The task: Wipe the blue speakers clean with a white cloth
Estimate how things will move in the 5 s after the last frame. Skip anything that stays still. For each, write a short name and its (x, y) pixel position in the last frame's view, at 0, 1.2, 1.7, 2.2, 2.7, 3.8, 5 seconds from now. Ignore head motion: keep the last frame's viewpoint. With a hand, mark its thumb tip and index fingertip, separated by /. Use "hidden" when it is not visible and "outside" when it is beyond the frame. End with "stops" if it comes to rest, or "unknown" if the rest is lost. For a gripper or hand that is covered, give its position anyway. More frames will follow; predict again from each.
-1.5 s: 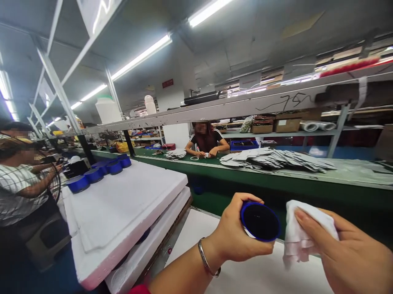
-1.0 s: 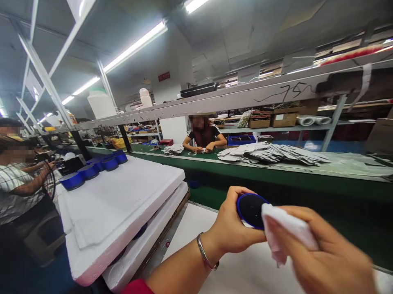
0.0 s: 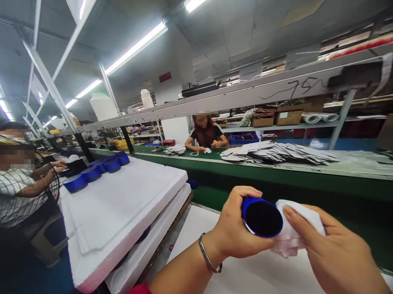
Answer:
blue round speaker: (262, 217) (292, 257) (276, 238) (266, 219) (276, 220) (262, 213) (272, 220)
white cloth: (296, 226) (293, 225) (318, 247) (321, 231) (305, 231) (303, 232) (304, 222)
left hand: (275, 241)/(257, 196) (288, 286)/(278, 201) (279, 283)/(267, 187) (270, 220)/(274, 211) (265, 206)/(276, 209) (258, 197)/(265, 204) (250, 193)/(276, 207)
right hand: (280, 207)/(281, 210) (275, 216)/(271, 218) (290, 219)/(285, 214) (291, 206)/(299, 207) (288, 204)/(292, 206) (285, 206)/(290, 209) (296, 209)/(294, 205)

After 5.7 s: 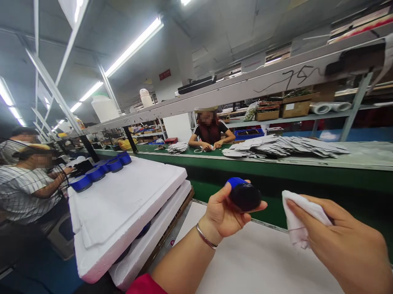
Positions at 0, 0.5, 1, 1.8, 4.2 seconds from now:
blue round speaker: (244, 194) (257, 207) stops
white cloth: (301, 216) (289, 225) (292, 224) (287, 222) hidden
left hand: (234, 181)/(251, 185) (260, 211)/(260, 191) (246, 188)/(260, 193) (244, 185)/(261, 196) (239, 189)/(261, 198)
right hand: (286, 203)/(290, 202) (277, 208)/(278, 204) (281, 200)/(285, 204) (278, 206)/(280, 202) unknown

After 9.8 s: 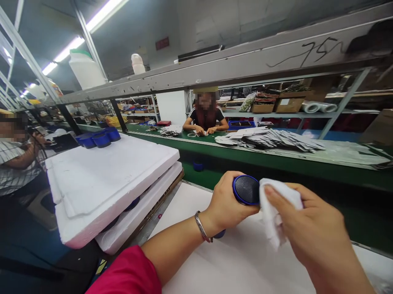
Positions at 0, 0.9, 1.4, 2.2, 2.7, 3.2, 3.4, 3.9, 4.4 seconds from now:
blue round speaker: (247, 191) (244, 188) (245, 185) (248, 192) (244, 184) (251, 193) (249, 190) (250, 191) (279, 205)
white cloth: (276, 208) (263, 204) (280, 205) (270, 208) (289, 201) (275, 203) (268, 203) (283, 197) (294, 208)
left hand: (264, 209)/(244, 180) (255, 203)/(241, 179) (265, 199)/(244, 171) (258, 201)/(242, 177) (262, 197)/(242, 170) (258, 199)/(244, 175) (251, 197)/(240, 174) (278, 227)/(253, 176) (286, 247)/(280, 183)
right hand: (263, 184)/(269, 188) (253, 186)/(264, 196) (266, 180)/(276, 185) (255, 186)/(265, 200) (278, 178)/(289, 184) (257, 186)/(270, 198) (252, 186)/(264, 199) (268, 180)/(277, 183) (283, 179)/(294, 189)

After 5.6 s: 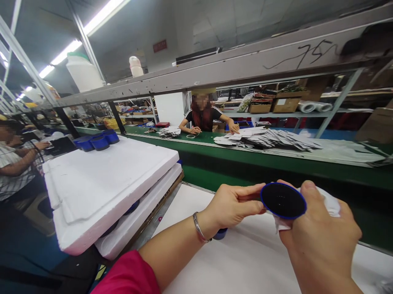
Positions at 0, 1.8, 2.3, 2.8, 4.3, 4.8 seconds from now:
blue round speaker: (283, 201) (247, 185) (241, 180) (238, 176) (238, 177) (247, 189)
white cloth: (316, 206) (276, 282) (276, 282) (276, 282) (276, 282) (298, 212)
left hand: (289, 218)/(269, 185) (286, 215)/(249, 175) (278, 207)/(244, 171) (272, 204)/(242, 168) (276, 203)/(241, 172) (279, 223)/(249, 177)

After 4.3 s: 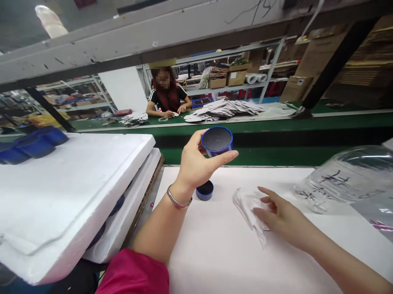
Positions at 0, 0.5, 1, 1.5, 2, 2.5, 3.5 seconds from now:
blue round speaker: (217, 142) (224, 151) (229, 151) (225, 154) (232, 156) (223, 150) (228, 151)
white cloth: (251, 210) (262, 157) (254, 154) (243, 159) (248, 152) (241, 161) (256, 149)
left hand: (250, 152)/(218, 137) (251, 168)/(224, 141) (236, 162)/(226, 134) (232, 157)/(221, 143) (237, 161)/(223, 146) (231, 157)/(218, 141) (232, 157)/(221, 139)
right hand: (254, 207)/(255, 196) (244, 158)/(262, 160) (243, 153)/(248, 144) (229, 150)/(236, 155) (233, 148)/(239, 152) (232, 146)/(238, 149) (244, 142)/(254, 141)

